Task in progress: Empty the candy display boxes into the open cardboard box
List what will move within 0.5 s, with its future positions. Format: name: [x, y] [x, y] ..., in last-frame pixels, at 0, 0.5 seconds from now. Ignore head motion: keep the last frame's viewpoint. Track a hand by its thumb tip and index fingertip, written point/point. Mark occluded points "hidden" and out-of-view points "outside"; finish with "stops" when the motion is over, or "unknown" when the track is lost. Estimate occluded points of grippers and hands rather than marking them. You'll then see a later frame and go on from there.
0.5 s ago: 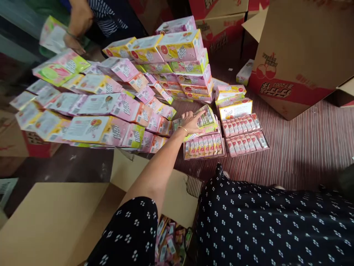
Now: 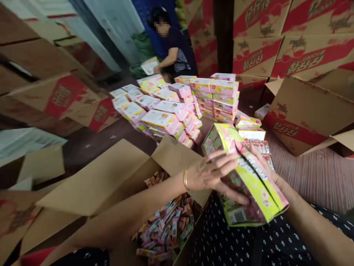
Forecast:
green and pink candy box: [243, 177] [180, 183]
left hand: [228, 190]/[239, 177] [175, 190]/[173, 169]
right hand: [243, 148]/[230, 149] [178, 176]/[191, 150]

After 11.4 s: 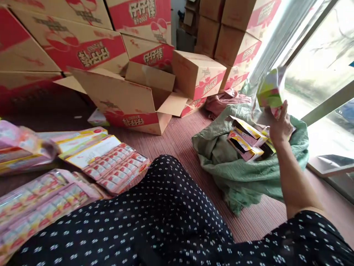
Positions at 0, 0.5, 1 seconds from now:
pink candy display box: [47, 216] [47, 216] [46, 224]

